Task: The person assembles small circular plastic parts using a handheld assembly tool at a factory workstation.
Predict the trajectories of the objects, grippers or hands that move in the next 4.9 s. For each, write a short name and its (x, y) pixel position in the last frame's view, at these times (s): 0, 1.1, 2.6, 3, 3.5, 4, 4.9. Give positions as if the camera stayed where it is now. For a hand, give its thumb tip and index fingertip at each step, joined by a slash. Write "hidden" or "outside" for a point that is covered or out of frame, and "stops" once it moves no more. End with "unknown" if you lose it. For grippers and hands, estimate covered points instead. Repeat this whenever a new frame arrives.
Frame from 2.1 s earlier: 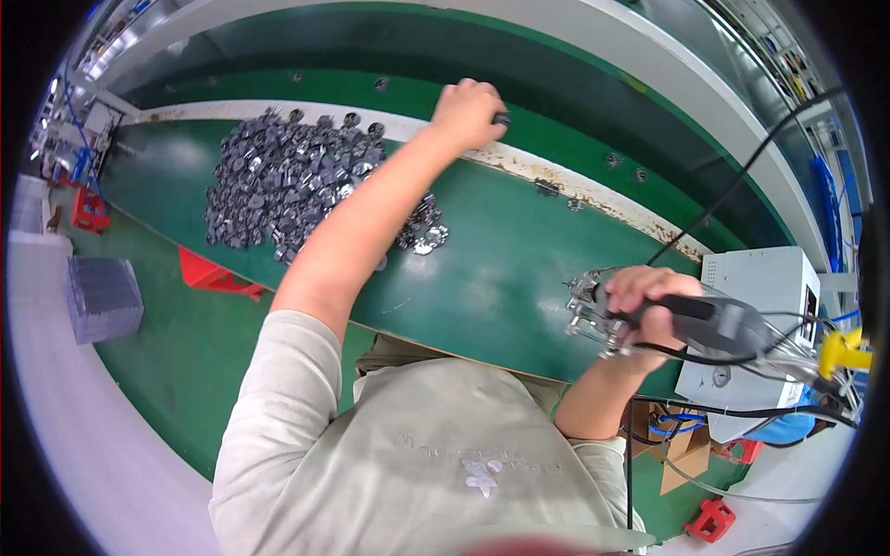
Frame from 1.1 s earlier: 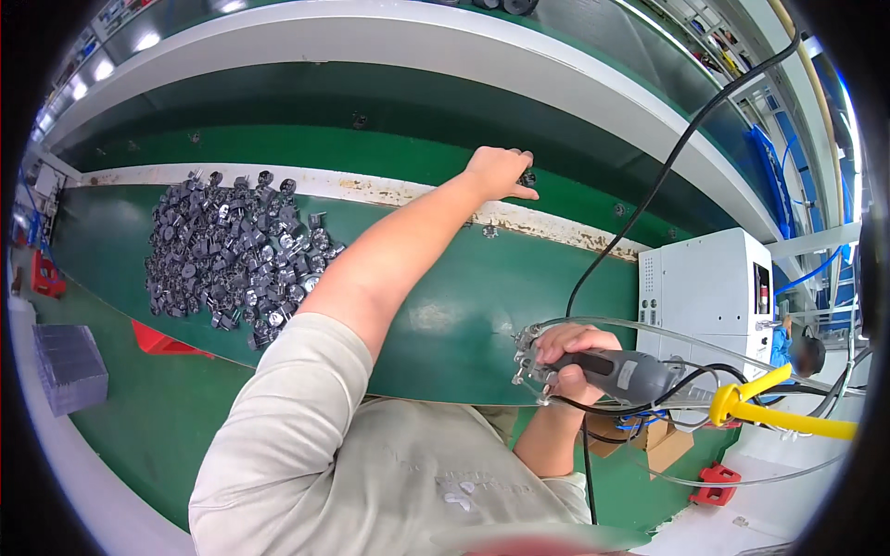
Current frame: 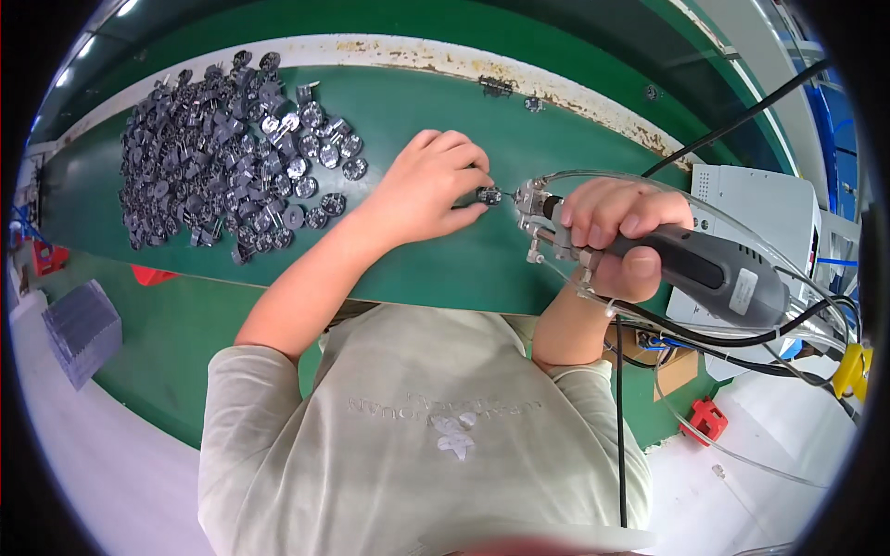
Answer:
gray handheld electric screwdriver: (681, 261) (682, 279) (658, 279) (663, 296) (675, 302) (649, 272) (640, 281)
left hand: (474, 205)/(485, 184) (477, 209)/(485, 188) (480, 207)/(488, 189) (483, 212)/(481, 202) (483, 212)/(484, 203) (474, 208)/(495, 175) (476, 206)/(488, 187)
right hand: (641, 269)/(632, 223) (599, 278)/(620, 233) (605, 297)/(606, 236) (629, 351)/(624, 264) (639, 357)/(635, 267) (609, 287)/(601, 235) (558, 271)/(579, 240)

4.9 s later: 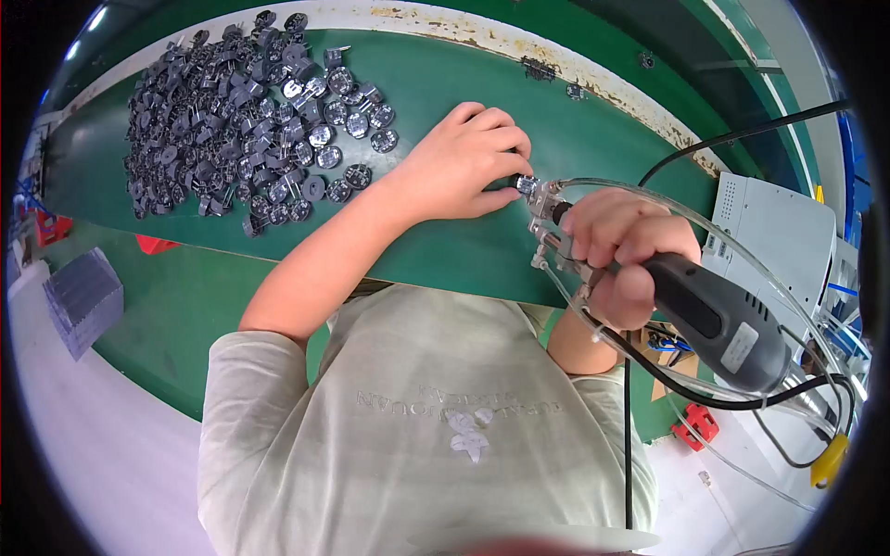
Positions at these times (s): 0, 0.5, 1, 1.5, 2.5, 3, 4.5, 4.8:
gray handheld electric screwdriver: (684, 295) (728, 354) (721, 319) (729, 330) (694, 298) (694, 302) (701, 320) (692, 303)
small round dark plastic part: (527, 183) (488, 169) outside outside hidden hidden hidden hidden
small round dark plastic part: hidden outside (551, 87) (564, 186) (537, 208) stops
left hand: (506, 192)/(521, 173) (461, 168)/(472, 148) (500, 12)/outside (526, 170)/(514, 145) (515, 210)/(520, 188) stops
right hand: (607, 276)/(627, 245) (689, 373)/(685, 293) (646, 303)/(683, 262) (679, 312)/(692, 279) (650, 288)/(658, 254) (645, 298)/(657, 258) (673, 333)/(662, 276) (657, 313)/(648, 262)

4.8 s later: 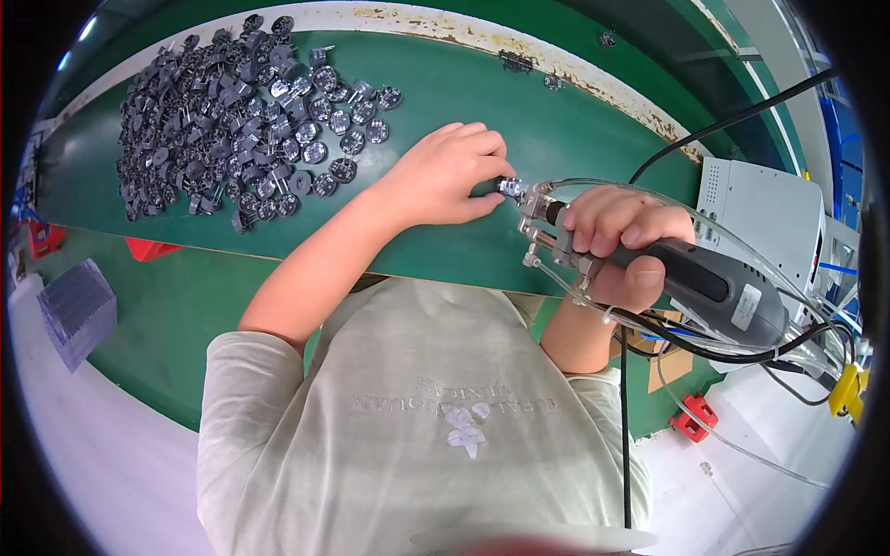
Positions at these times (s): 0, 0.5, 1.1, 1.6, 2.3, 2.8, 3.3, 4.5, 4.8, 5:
gray handheld electric screwdriver: (679, 271) (674, 277) (644, 269) (712, 284) (688, 294) (705, 295) (684, 285) (681, 289) (672, 288) (671, 290)
small round dark plastic part: (509, 186) (506, 187) (503, 188) outside outside outside hidden hidden hidden hidden
small round dark plastic part: (606, 39) (606, 39) (606, 39) (606, 39) outside (534, 193) (517, 198) (510, 200) stops
right hand: (644, 282)/(631, 234) (635, 289)/(624, 237) (533, 242)/(567, 226) (661, 280)/(677, 238) (623, 277)/(651, 253) (673, 300)/(661, 254) (637, 270)/(644, 243) (652, 297)/(632, 247) (647, 302)/(627, 249) (636, 304)/(620, 250)

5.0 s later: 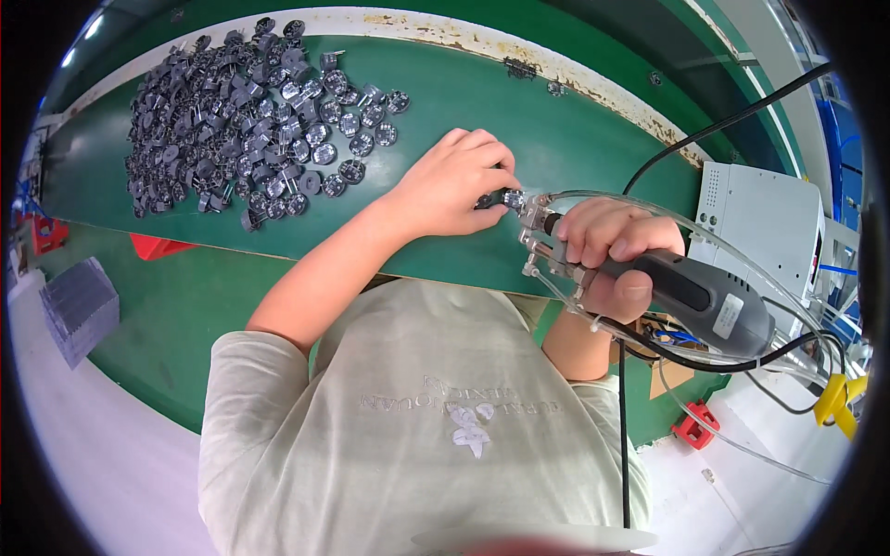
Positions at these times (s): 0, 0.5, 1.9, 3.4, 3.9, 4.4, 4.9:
gray handheld electric screwdriver: (670, 284) (665, 287) (711, 282) (674, 266) (675, 279) (670, 281) (654, 282)
small round dark plastic part: (513, 199) (510, 198) outside outside hidden hidden hidden
small round dark plastic part: hidden hidden (490, 196) (512, 193) stops
right hand: (637, 297)/(620, 247) (627, 296)/(616, 248) (632, 247)/(669, 237) (587, 242)/(623, 228) (617, 265)/(634, 242) (628, 275)/(626, 243) (550, 247)/(589, 238)

